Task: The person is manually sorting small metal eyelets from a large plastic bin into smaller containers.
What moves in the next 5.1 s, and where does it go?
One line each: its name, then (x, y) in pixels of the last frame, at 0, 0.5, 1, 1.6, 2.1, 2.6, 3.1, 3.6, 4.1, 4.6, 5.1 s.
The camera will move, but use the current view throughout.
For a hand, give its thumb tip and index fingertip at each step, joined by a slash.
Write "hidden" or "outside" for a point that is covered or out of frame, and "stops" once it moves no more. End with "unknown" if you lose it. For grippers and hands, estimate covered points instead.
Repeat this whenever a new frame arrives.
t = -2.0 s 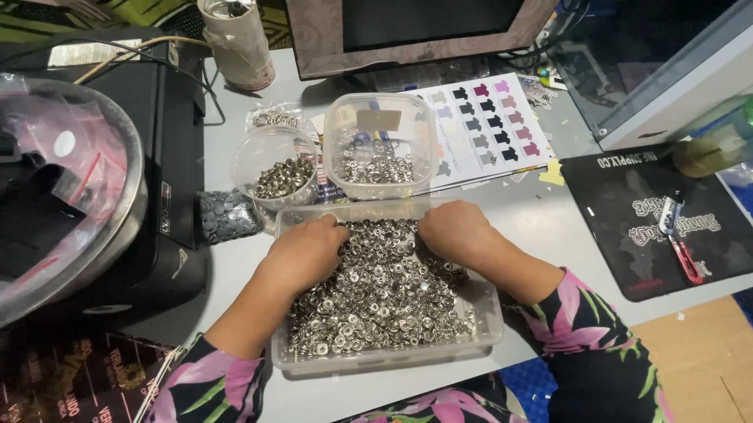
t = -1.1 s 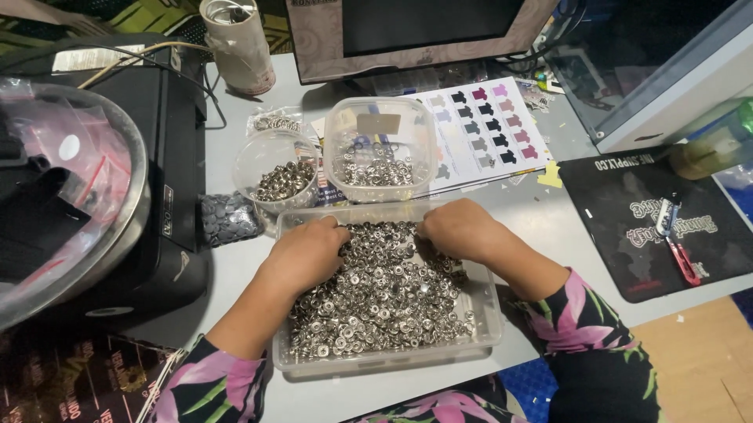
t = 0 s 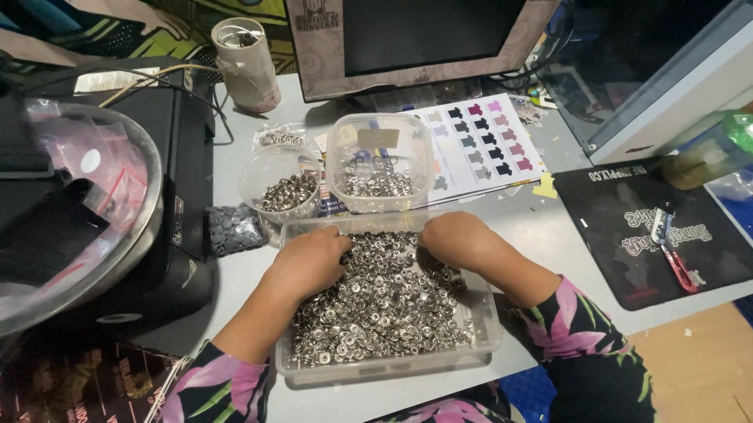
left hand: (338, 274)/(345, 253) (341, 273)/(346, 251) (340, 275)/(342, 254) (339, 272)/(343, 253) (339, 271)/(343, 253) (339, 272)/(343, 253) (342, 271)/(343, 254) (342, 262)/(345, 259) (348, 262)/(346, 259) stops
right hand: (437, 242)/(441, 248) (440, 251)/(442, 253) (423, 174)/(413, 172) (435, 248)/(430, 253) (454, 231)/(436, 235) (434, 258)/(424, 265) (429, 310)/(410, 308) (443, 250)/(434, 253) (404, 321)/(394, 329) (408, 265)/(408, 259) (429, 295)/(428, 302)

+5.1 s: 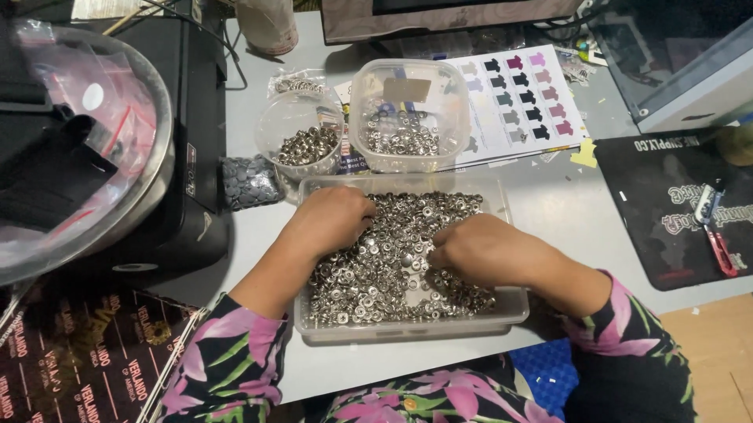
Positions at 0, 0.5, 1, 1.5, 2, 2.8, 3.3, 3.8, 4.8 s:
pile of small silver metal eyelets: (397, 261) (392, 262) (392, 265) (385, 272) (385, 272) (385, 272) (385, 272) (388, 257) (388, 253)
left hand: (364, 226)/(368, 222) (367, 228)/(370, 221) (360, 224)/(360, 230) (391, 205)/(395, 188) (320, 151)/(324, 160) (373, 191)/(368, 195) (351, 172)/(361, 168) (283, 143)/(295, 152) (288, 137)/(296, 134)
right hand: (451, 261)/(448, 269) (423, 288)/(428, 289) (464, 176)/(470, 176) (394, 203)/(397, 200) (399, 199)/(398, 197) (387, 213)/(380, 211) (371, 184)/(360, 173) (397, 285)/(347, 302) (361, 310)/(314, 320)

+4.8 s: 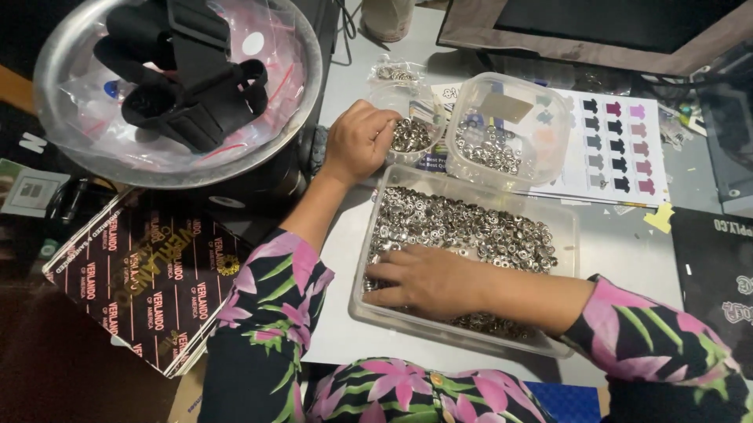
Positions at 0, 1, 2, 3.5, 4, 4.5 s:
right hand: (414, 300)/(370, 296) (425, 292)/(413, 291) (452, 238)/(453, 247) (487, 268)/(476, 277) (497, 265)/(488, 268) (497, 236)/(472, 240)

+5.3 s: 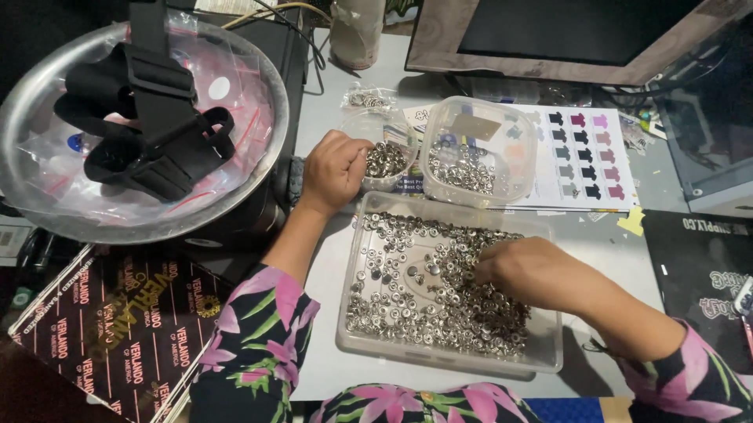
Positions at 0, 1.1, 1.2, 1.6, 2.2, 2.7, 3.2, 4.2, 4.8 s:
left hand: (364, 150)/(371, 149) (362, 149)/(371, 148) (363, 150)/(372, 148) (370, 152)/(372, 154) (396, 279)/(414, 258) (395, 261)/(406, 262) (398, 274)/(403, 273) (461, 285)/(451, 288) (388, 242)/(400, 235)
right hand: (496, 274)/(482, 286) (498, 294)/(477, 287) (488, 304)/(464, 300) (503, 320)/(474, 304) (493, 272)/(479, 261) (483, 316)/(483, 319) (485, 273)/(479, 267) (465, 290)/(470, 290) (486, 273)/(481, 259)

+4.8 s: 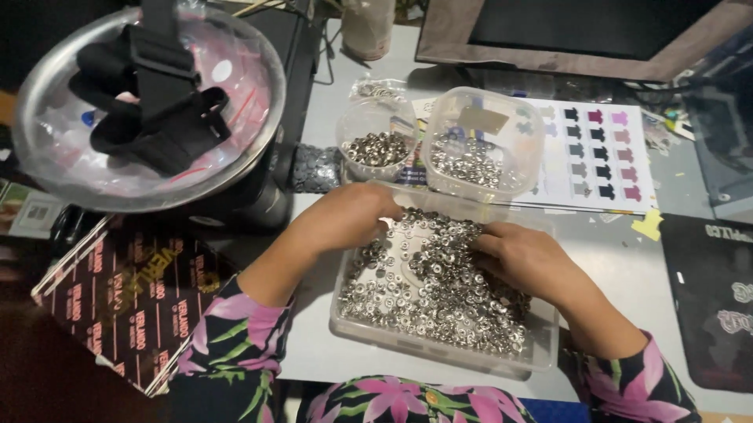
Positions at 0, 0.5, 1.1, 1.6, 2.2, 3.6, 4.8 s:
left hand: (382, 228)/(394, 222) (390, 259)/(404, 261) (393, 215)/(408, 220) (361, 171)/(374, 176) (401, 247)/(413, 230) (392, 277)/(400, 281) (408, 298)/(423, 295)
right hand: (481, 265)/(477, 251) (479, 268)/(453, 255) (477, 272)/(454, 264) (489, 279)/(472, 282) (481, 281)/(436, 277) (508, 273)/(503, 281) (510, 304)/(486, 294)

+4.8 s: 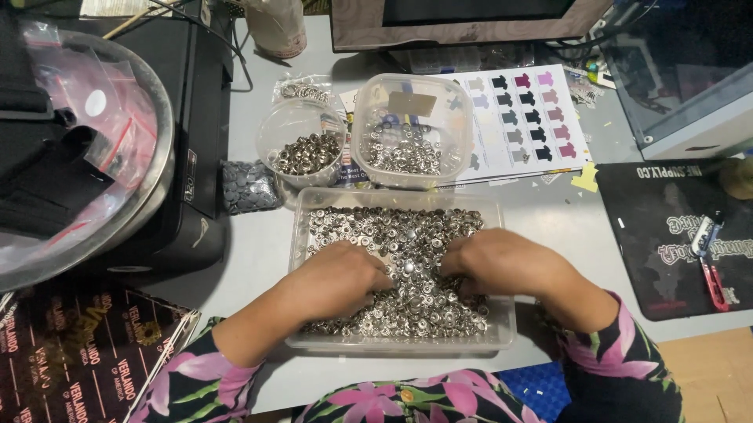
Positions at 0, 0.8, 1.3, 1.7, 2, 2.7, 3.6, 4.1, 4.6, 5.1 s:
left hand: (368, 300)/(383, 293) (371, 294)/(387, 290) (368, 306)/(378, 303) (366, 298)/(387, 299) (336, 262)/(354, 262) (386, 330)/(395, 317) (378, 334)/(388, 339) (363, 299)/(374, 294) (356, 293)/(355, 294) (401, 300)/(397, 283)
right hand: (467, 285)/(444, 279) (440, 245)/(431, 245) (453, 260)/(444, 271) (435, 287)/(412, 299) (453, 236)/(437, 238) (438, 284)/(415, 294) (445, 291)/(435, 309) (455, 280)/(452, 292) (452, 262)/(449, 278) (426, 279)/(418, 274)

